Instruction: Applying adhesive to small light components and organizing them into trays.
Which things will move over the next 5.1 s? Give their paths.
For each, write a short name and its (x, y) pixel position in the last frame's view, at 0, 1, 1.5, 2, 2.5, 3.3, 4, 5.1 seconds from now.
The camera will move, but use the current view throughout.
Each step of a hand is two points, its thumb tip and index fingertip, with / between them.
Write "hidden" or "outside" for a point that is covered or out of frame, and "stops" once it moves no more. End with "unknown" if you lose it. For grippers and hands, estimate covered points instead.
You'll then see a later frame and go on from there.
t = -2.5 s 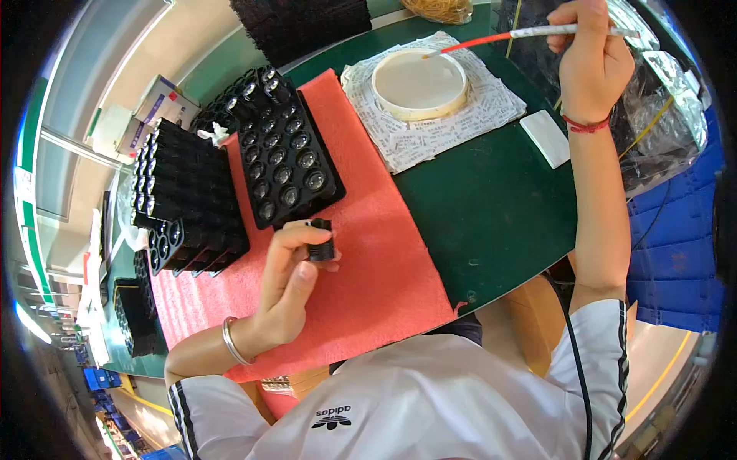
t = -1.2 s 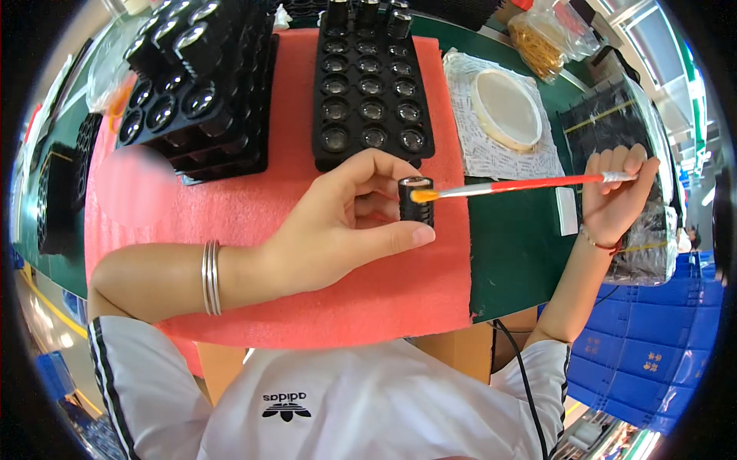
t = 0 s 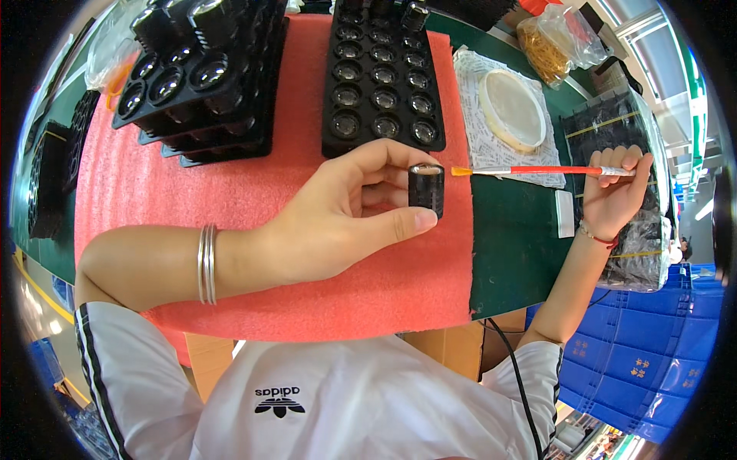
red-handled paintbrush: (544, 170) (565, 169) (578, 171) (600, 171) (596, 174) (586, 188) (574, 197) (561, 220)
black cylindrical lens component: (426, 191) (430, 205) (430, 207) (431, 212) (433, 219) (432, 230) (432, 240) (432, 257)
left hand: (428, 224)/(431, 173) (428, 243)/(436, 192) (427, 245)/(435, 194) (426, 249)/(434, 198) (426, 257)/(437, 206) (424, 267)/(436, 215) (421, 276)/(438, 228) (419, 285)/(442, 243)
right hand: (650, 156)/(628, 170) (647, 150)/(630, 161) (648, 151)/(634, 163) (656, 160)/(644, 172) (657, 161)/(644, 172) (663, 165)/(647, 177) (661, 165)/(646, 176) (654, 160)/(634, 168)

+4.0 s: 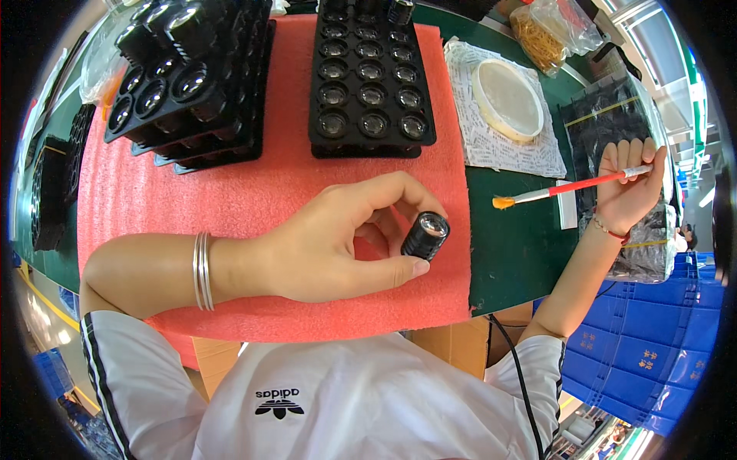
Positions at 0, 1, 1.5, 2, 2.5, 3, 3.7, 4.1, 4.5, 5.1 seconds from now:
red-handled paintbrush: (575, 186) (562, 211) (567, 213) (567, 171) (563, 133) (562, 116) (559, 123) (559, 124) stops
black cylindrical lens component: (425, 237) (426, 254) (427, 218) (423, 200) (423, 203) (423, 205) (423, 213) (424, 216) (423, 217) (425, 234)
left hand: (414, 275)/(431, 225) (414, 283)/(436, 240) (417, 253)/(436, 199) (419, 236)/(434, 180) (423, 237)/(430, 184) (421, 238)/(428, 188) (418, 248)/(432, 195) (419, 249)/(433, 199) (417, 252)/(433, 200) (413, 269)/(430, 221)
right hand: (664, 151)/(649, 163) (655, 145)/(635, 155) (655, 141)/(639, 154) unknown

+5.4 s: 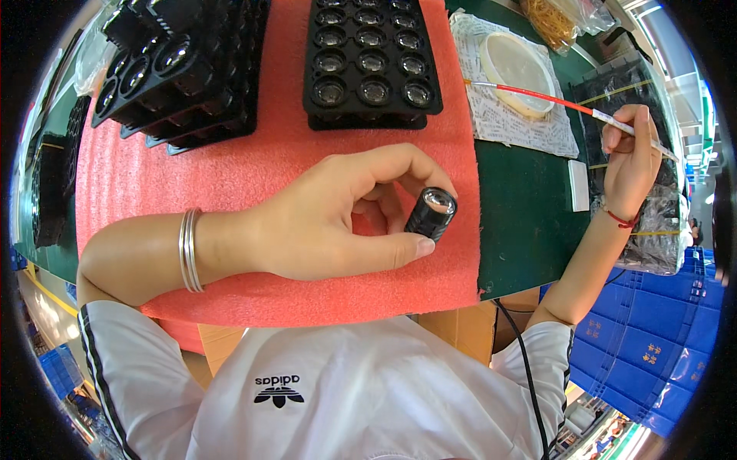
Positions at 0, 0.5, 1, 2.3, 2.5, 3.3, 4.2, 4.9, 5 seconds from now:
red-handled paintbrush: (573, 106) (575, 107) (574, 107) (613, 108) (606, 124) (542, 170) (552, 165) (546, 161) (554, 137)
black cylindrical lens component: (431, 215) (431, 218) (431, 217) (422, 221) (421, 219) (422, 176) (426, 166) stops
left hand: (418, 254)/(437, 202) (418, 254)/(439, 206) (418, 255)/(439, 204) (406, 259)/(428, 201) (407, 256)/(428, 200) (428, 216)/(422, 153) (427, 193)/(439, 138) (425, 200)/(425, 155) (428, 200)/(430, 154)
right hand: (645, 112)/(617, 115) (658, 118)/(631, 120) (655, 118)/(627, 120) (667, 136)/(638, 133) (667, 138)/(637, 142) (679, 157)/(655, 181) (681, 156)/(654, 175) (674, 156)/(647, 171) (672, 148)/(648, 163)

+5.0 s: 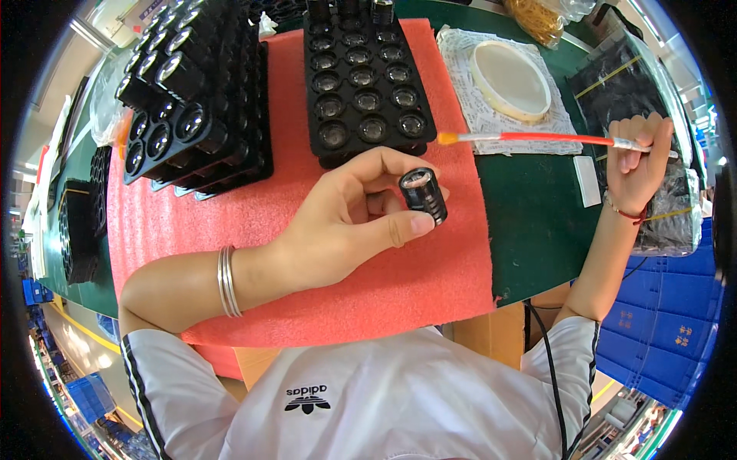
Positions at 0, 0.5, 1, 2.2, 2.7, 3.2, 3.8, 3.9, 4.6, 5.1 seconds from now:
red-handled paintbrush: (550, 137) (598, 84) (600, 88) stops
black cylindrical lens component: (424, 195) (447, 275) (362, 169) (133, 113) (150, 100) stops
left hand: (428, 223)/(427, 178) (433, 308)/(439, 252) (354, 264)/(373, 94) (132, 137)/(115, 109) (153, 122)/(128, 107) (155, 120)/(131, 105) (147, 120)/(119, 120) (146, 119)/(119, 119) (280, 358)/(279, 288) (384, 181)/(382, 63)
right hand: (669, 123)/(647, 145) (665, 112)/(649, 124) (661, 108)/(643, 117) (663, 108)/(644, 116) (663, 108)/(643, 117) (663, 107)/(641, 113) (661, 107)/(640, 114) (661, 106)/(640, 113) (662, 106)/(638, 112) (657, 101)/(632, 109)

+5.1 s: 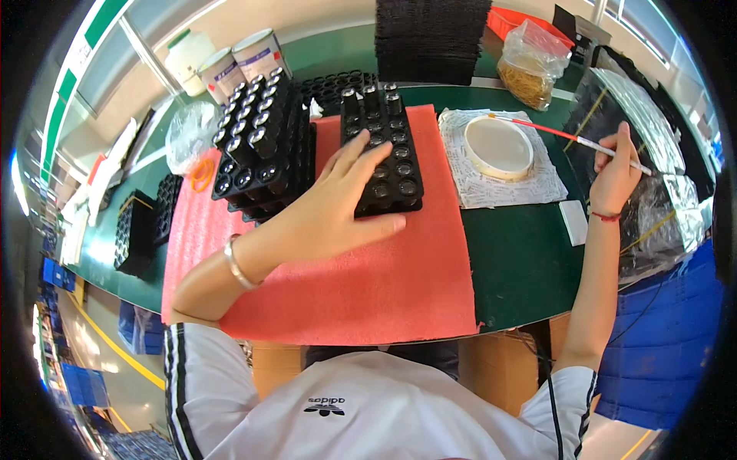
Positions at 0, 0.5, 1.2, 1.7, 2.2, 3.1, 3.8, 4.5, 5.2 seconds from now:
red-handled paintbrush: (573, 138) (580, 136) (603, 157) (593, 160) (582, 167) (505, 210) (511, 202) (552, 173) (544, 164)
black cylindrical lens component: (350, 101) (358, 108) (371, 120) (367, 281) (377, 278) (394, 225) (391, 225) (400, 237) (401, 250)
left hand: (389, 223)/(387, 145) (367, 102)/(360, 75) (391, 145)/(390, 124) (372, 296)/(379, 273) (371, 289)/(384, 260) (381, 249)/(374, 238) (371, 242)/(388, 221) (380, 259)/(387, 239) (380, 272)/(389, 246)
right hand: (625, 126)/(605, 143) (624, 125)/(602, 138) (628, 133)/(605, 149) (632, 138)/(608, 159) (638, 141)/(622, 163) (607, 163)/(581, 185) (596, 151)/(578, 176) (615, 128)/(602, 157) (609, 123)/(596, 153)

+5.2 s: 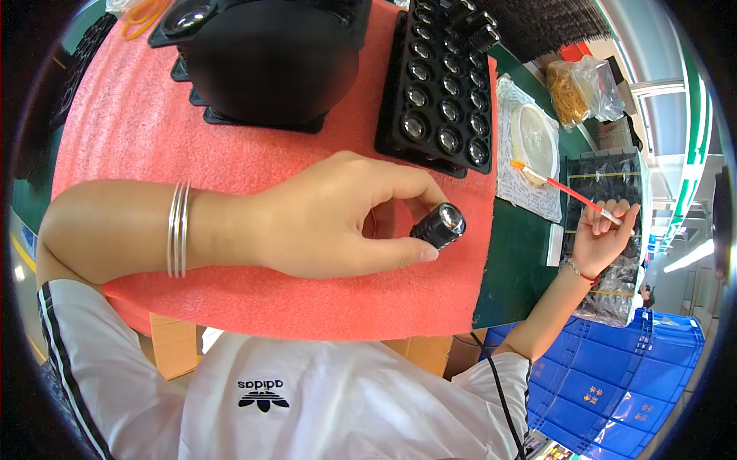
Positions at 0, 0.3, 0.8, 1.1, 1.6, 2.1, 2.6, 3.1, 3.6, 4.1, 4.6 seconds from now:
black cylindrical lens component: (438, 228) (431, 249) (438, 230) (442, 208) (438, 227) (437, 232) (430, 246) stops
left hand: (421, 259)/(432, 222) (408, 274)/(428, 237) (421, 262)/(430, 228) (423, 242)/(437, 216) (420, 257)/(431, 224) (417, 260)/(429, 227) (406, 272)/(426, 235) (404, 274)/(424, 237) unknown

